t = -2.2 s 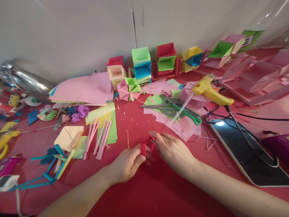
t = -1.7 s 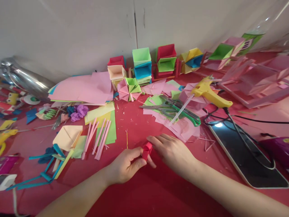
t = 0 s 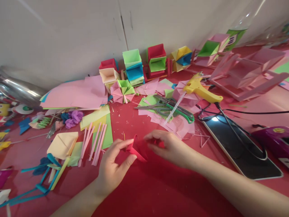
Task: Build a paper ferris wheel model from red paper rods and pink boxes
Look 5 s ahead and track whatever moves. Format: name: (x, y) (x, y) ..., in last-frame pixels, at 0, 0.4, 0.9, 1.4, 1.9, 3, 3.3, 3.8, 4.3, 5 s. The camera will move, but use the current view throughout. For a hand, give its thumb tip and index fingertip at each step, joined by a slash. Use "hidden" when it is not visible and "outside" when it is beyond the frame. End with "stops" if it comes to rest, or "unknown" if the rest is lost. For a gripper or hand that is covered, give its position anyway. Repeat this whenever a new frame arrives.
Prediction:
red paper rod bent into a triangle: (139, 151) (139, 147) (142, 151) (138, 144) (138, 145) (138, 147) (145, 145) (146, 145) (140, 147) (135, 147)
left hand: (132, 154)/(133, 141) (134, 153)/(134, 133) (128, 146)/(134, 145) (127, 147)/(130, 146) (127, 148)/(132, 142) (131, 154)/(133, 158) (135, 156)/(135, 159) (134, 155)/(134, 159) (136, 165)/(140, 154) (129, 154)/(137, 142)
right hand: (150, 145)/(143, 141) (147, 155)/(144, 157) (152, 152)/(150, 156) (149, 154)/(153, 158) (147, 154)/(150, 156) (151, 144)/(146, 141) (147, 143)/(146, 139) (151, 139)/(150, 141) (148, 143)/(143, 134) (148, 148)/(138, 131)

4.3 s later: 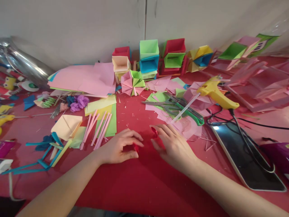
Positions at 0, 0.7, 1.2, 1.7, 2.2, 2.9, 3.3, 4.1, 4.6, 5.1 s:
red paper rod bent into a triangle: (145, 141) (143, 140) (147, 147) (149, 152) (145, 140) (144, 141) (144, 145) stops
left hand: (141, 157)/(145, 148) (136, 146)/(144, 136) (141, 147)/(145, 150) (147, 155)/(148, 151) (139, 140)/(144, 136) (144, 134)/(142, 129) (144, 149)/(144, 142) (146, 146)/(145, 142) (149, 150)/(149, 142) (148, 150)/(149, 142)
right hand: (154, 139)/(149, 129) (158, 142)/(148, 125) (154, 145)/(150, 149) (154, 148)/(153, 151) (159, 134)/(156, 132) (158, 133)/(152, 130) (151, 136)/(148, 135) (148, 136)/(150, 136) (148, 134)/(150, 138) (152, 133)/(150, 133)

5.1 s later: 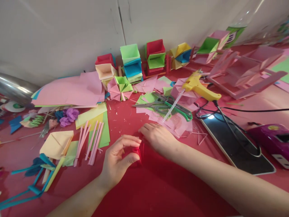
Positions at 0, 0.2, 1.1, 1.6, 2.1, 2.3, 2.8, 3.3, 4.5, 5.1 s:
red paper rod bent into a triangle: (138, 152) (140, 151) (139, 153) (138, 153) (134, 150) (133, 148) (136, 151) (136, 150) (134, 145) (134, 146)
yellow hot glue gun: (198, 87) (198, 87) (198, 87) (198, 87) (198, 87) (198, 87) (198, 87) (198, 82) (188, 148) (180, 156)
left hand: (139, 155)/(139, 147) (138, 155)/(139, 146) (140, 159)/(142, 146) (137, 155)/(140, 144) (134, 150)/(134, 138) (136, 153)/(135, 141) (140, 157)/(139, 139) (139, 158)/(142, 140) (139, 156)/(139, 132) (139, 157)/(138, 130)
right hand: (145, 136)/(143, 136) (148, 138)/(143, 135) (143, 143)/(145, 145) (150, 145)/(143, 143) (144, 151)/(135, 137) (138, 167)/(132, 140) (151, 134)/(147, 121) (204, 89)/(202, 82) (176, 151)/(177, 151) (170, 154)/(170, 155)

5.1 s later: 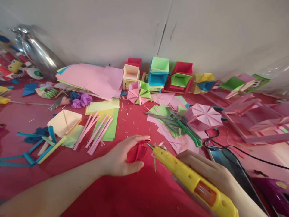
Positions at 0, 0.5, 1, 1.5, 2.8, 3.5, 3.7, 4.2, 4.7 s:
red paper rod bent into a triangle: (141, 152) (136, 153) (133, 154) (135, 164) (134, 165) (134, 161) (137, 160) (145, 156) (147, 159)
yellow hot glue gun: (192, 180) (188, 172) (189, 167) (176, 167) (179, 167) (186, 134) (188, 139) stops
left hand: (144, 165)/(149, 138) (144, 168)/(146, 134) (138, 146)/(142, 141) (142, 159)/(148, 144) (142, 160)/(148, 144) (140, 164)/(146, 139) (143, 166)/(146, 138) (148, 171)/(150, 143) (149, 175)/(153, 145)
right hand: (179, 174)/(178, 174) (176, 166)/(175, 166) (171, 164)/(175, 166) (166, 165)/(169, 168) (168, 164)/(174, 170) (189, 139)/(190, 126) (161, 157)/(154, 153) (150, 158)/(147, 163) (149, 159)/(149, 164)

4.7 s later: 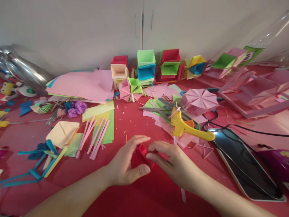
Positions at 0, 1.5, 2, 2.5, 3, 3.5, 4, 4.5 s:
red paper rod bent into a triangle: (145, 154) (143, 157) (140, 155) (148, 150) (153, 155) (153, 152) (148, 152) (143, 153)
left hand: (150, 169)/(149, 139) (152, 169)/(153, 144) (151, 167)/(152, 143) (146, 158)/(141, 129) (140, 142)/(143, 138) (140, 143)/(148, 141) (151, 156)/(153, 157) (142, 143)/(147, 151)
right hand: (147, 154)/(148, 158) (147, 156)/(137, 151) (144, 155)/(138, 155) (156, 146)/(158, 143) (165, 149)/(168, 145) (172, 145)/(174, 142) (157, 155)/(159, 152) (152, 163)/(152, 162)

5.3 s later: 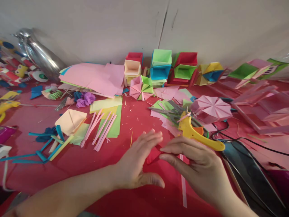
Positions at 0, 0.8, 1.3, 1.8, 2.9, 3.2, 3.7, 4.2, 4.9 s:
red paper rod bent into a triangle: (153, 155) (156, 158) (152, 155) (143, 146) (145, 133) (118, 107) (115, 111) stops
red paper sheet: (144, 193) (144, 193) (144, 193) (144, 193) (144, 193) (144, 193) (154, 186) (155, 175) (158, 176)
left hand: (166, 187)/(162, 137) (160, 162)/(165, 147) (159, 162)/(162, 147) (146, 147)/(154, 137) (145, 142)/(144, 136) (117, 113)/(117, 110) (135, 201)/(144, 176) (131, 178)/(144, 173) (117, 184)/(119, 187)
right hand: (162, 154)/(161, 154) (162, 153)/(154, 156) (158, 153)/(154, 151) (170, 148)/(161, 136) (170, 143)/(165, 145) (178, 152)/(176, 155) (178, 198)/(169, 175) (175, 194)/(167, 181) (192, 197)/(190, 198)

